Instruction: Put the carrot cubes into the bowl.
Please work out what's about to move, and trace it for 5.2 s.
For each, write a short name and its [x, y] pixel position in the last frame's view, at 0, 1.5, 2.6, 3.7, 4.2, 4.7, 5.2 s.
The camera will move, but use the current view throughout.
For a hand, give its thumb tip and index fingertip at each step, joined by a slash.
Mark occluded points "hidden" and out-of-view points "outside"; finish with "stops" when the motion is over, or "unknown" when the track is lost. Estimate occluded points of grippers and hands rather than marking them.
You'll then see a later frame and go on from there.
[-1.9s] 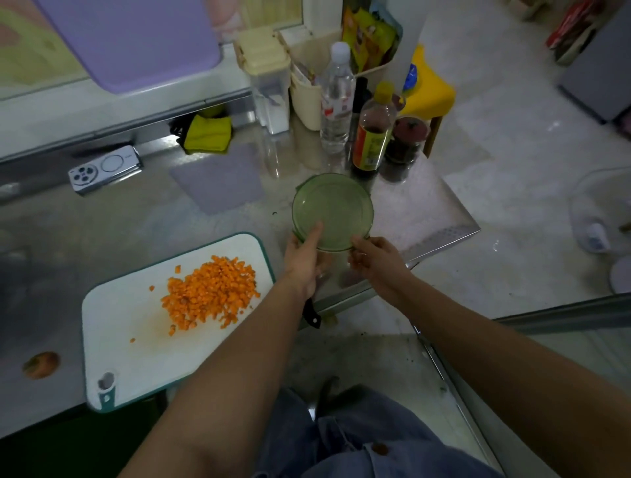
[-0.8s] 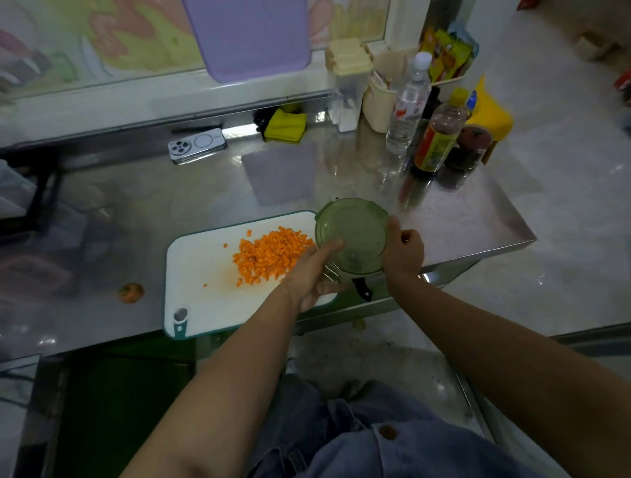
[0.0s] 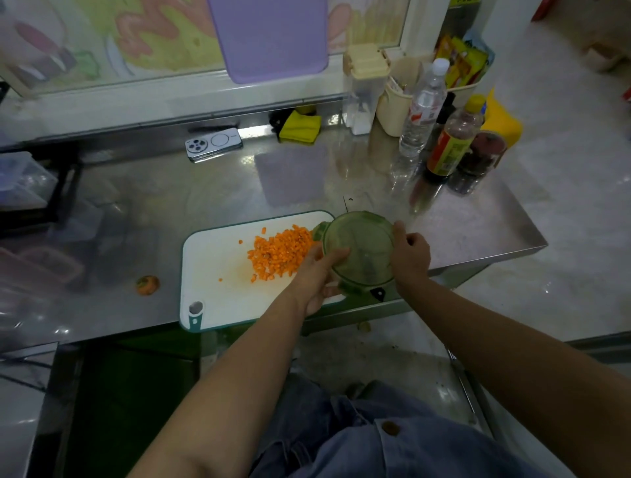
round green clip lid: [361, 249] [336, 247] [416, 218] [424, 240] stops
clear round plastic bowl: [358, 254] [333, 261] [337, 251] [312, 328] [308, 361] [309, 328] [308, 327]
left hand: [348, 251]/[341, 243] [323, 245]/[321, 247] [317, 236]/[325, 235] [277, 324]/[285, 328] [282, 355]/[282, 364] [289, 338]/[288, 341] [290, 340]/[291, 343]
right hand: [400, 221]/[394, 240] [346, 250]/[346, 224] [451, 218]/[426, 221] [331, 317]/[330, 312] [312, 315]/[312, 312] [310, 258]/[307, 237] [314, 273]/[308, 255]

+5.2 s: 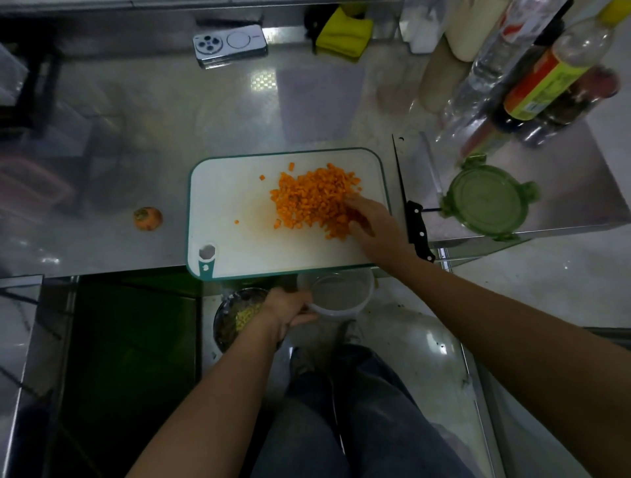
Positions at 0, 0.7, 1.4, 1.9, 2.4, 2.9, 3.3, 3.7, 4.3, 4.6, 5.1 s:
clear round plastic bowl: [336, 287] [335, 288] [334, 287] [335, 289] [334, 288] [334, 288] [334, 289] [330, 293] [321, 295] [322, 291] [314, 290]
pile of orange carrot cubes: [315, 199] [313, 200] [311, 196] [312, 197] [312, 197] [309, 202] [310, 206] [307, 201] [304, 203] [299, 205] [296, 200]
left hand: [315, 300]/[314, 302] [312, 301]/[314, 302] [312, 298]/[311, 298] [310, 297]/[307, 298] [311, 296]/[308, 295] [309, 296]/[307, 296] [309, 294]/[308, 294] [309, 294]/[310, 292] [303, 294]/[306, 293] [299, 296]/[299, 296] [295, 297]/[299, 292]
right hand: [353, 226]/[345, 204] [342, 227]/[328, 209] [328, 236]/[328, 227] [326, 244]/[314, 224] [332, 244]/[316, 237] [337, 224]/[327, 205] [331, 219]/[327, 196] [329, 273]/[312, 256] [313, 289]/[301, 261] [316, 217]/[308, 198] [312, 271]/[297, 263]

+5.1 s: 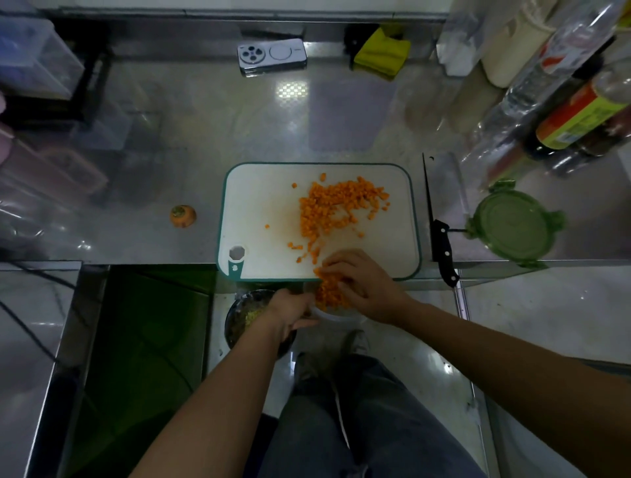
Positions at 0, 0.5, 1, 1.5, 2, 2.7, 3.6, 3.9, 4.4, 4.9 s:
pile of orange carrot cubes: [333, 212] [335, 212] [337, 204] [336, 204] [334, 207] [335, 271] [333, 261] [336, 269] [337, 273] [337, 277]
left hand: [317, 304]/[320, 299] [313, 302]/[315, 297] [306, 301]/[304, 298] [303, 301]/[303, 296] [308, 302]/[307, 298] [314, 299]/[316, 296] stops
right hand: [338, 280]/[323, 271] [329, 271]/[313, 254] [303, 247]/[297, 225] [331, 261]/[313, 254] [329, 263]/[318, 244] [342, 227]/[339, 205] [312, 189]/[304, 172] [315, 213]/[301, 216] [310, 224]/[292, 222] [329, 233]/[312, 228]

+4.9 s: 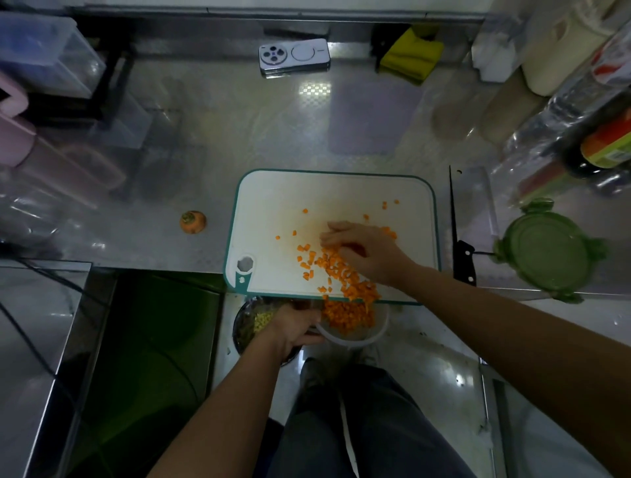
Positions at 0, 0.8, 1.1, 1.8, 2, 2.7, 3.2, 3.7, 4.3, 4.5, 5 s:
clear round plastic bowl: [352, 318] [360, 319] [358, 320] [345, 322] [339, 322] [332, 321] [331, 319] [320, 316] [319, 319] [325, 317] [324, 321]
pile of orange carrot cubes: [348, 298] [357, 312] [354, 315] [340, 319] [336, 318] [329, 321] [328, 319] [317, 318] [314, 319] [323, 316] [321, 318]
left hand: [322, 318]/[321, 310] [331, 322]/[334, 314] [333, 322]/[335, 316] [315, 323]/[317, 317] [309, 324]/[313, 315] [305, 324]/[310, 317] [304, 320]/[306, 309] [292, 318]/[294, 309] [288, 319]/[292, 308] [298, 319]/[301, 310] [297, 321]/[302, 310]
right hand: [343, 250]/[325, 243] [368, 254]/[365, 227] [362, 305]/[348, 280] [335, 279]/[332, 248] [326, 266]/[314, 246] [324, 302]/[317, 270] [300, 264]/[295, 233] [310, 265]/[302, 270] [314, 306]/[300, 303] [329, 279]/[319, 257] [326, 303]/[316, 271]

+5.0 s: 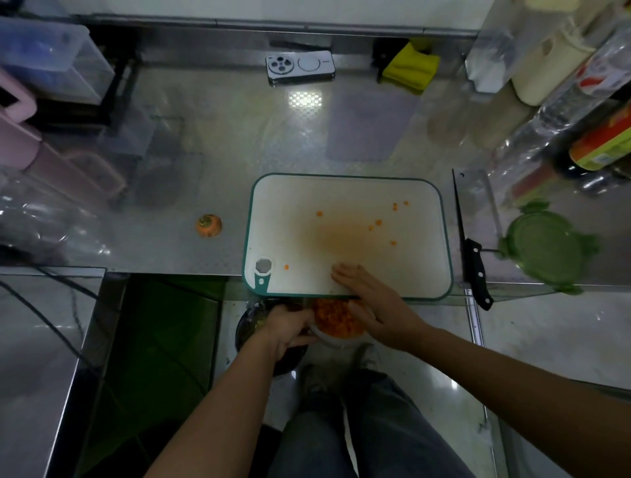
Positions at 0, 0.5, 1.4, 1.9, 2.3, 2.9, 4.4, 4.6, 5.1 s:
round green clip lid: [546, 247] [546, 247] [546, 247] [546, 247] [546, 247] [546, 247] [541, 168] [460, 191] [424, 239]
clear round plastic bowl: [341, 319] [334, 317] [363, 323] [364, 322] [366, 322] [367, 330] [429, 243] stops
pile of orange carrot cubes: [337, 317] [331, 316] [361, 322] [362, 321] [362, 321] [362, 331] [429, 244] stops
left hand: [315, 321]/[318, 310] [308, 318]/[305, 308] [339, 324]/[339, 318] [340, 322]/[344, 315] [340, 323]/[342, 319] [346, 334]/[342, 326] [393, 237]/[388, 241] [370, 213]/[384, 240] [402, 235]/[385, 239]
right hand: [347, 300]/[334, 270] [316, 229]/[319, 197] [386, 238]/[387, 206] [373, 316]/[355, 287] [370, 311]/[356, 276] [379, 343]/[359, 321] [598, 168]/[596, 151] [544, 184]/[542, 164] [458, 229]/[476, 215]

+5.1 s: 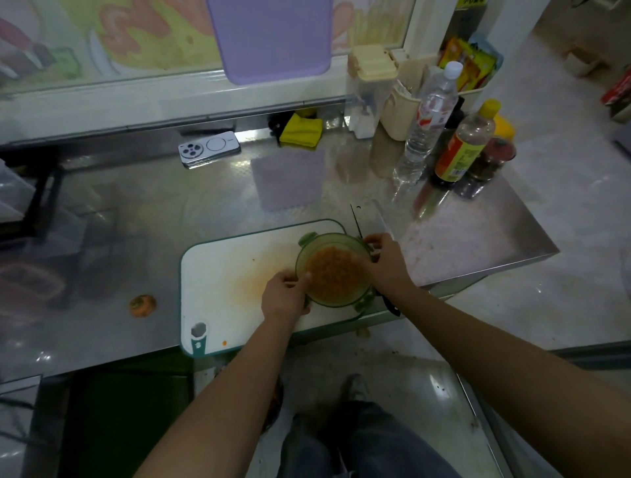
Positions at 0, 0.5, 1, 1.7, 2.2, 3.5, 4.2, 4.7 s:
left hand: [309, 272]/[300, 278] [331, 266]/[317, 235] [336, 262]/[316, 237] [331, 261]/[325, 230] [328, 251]/[302, 229] [325, 250]/[308, 243] [318, 270]/[296, 278] [312, 273]/[300, 276]
right hand: [352, 255]/[364, 241] [340, 258]/[343, 230] [346, 247]/[366, 226] [340, 260]/[350, 234] [338, 255]/[356, 234] [351, 311]/[328, 246] [354, 312]/[330, 258] [337, 285]/[336, 242]

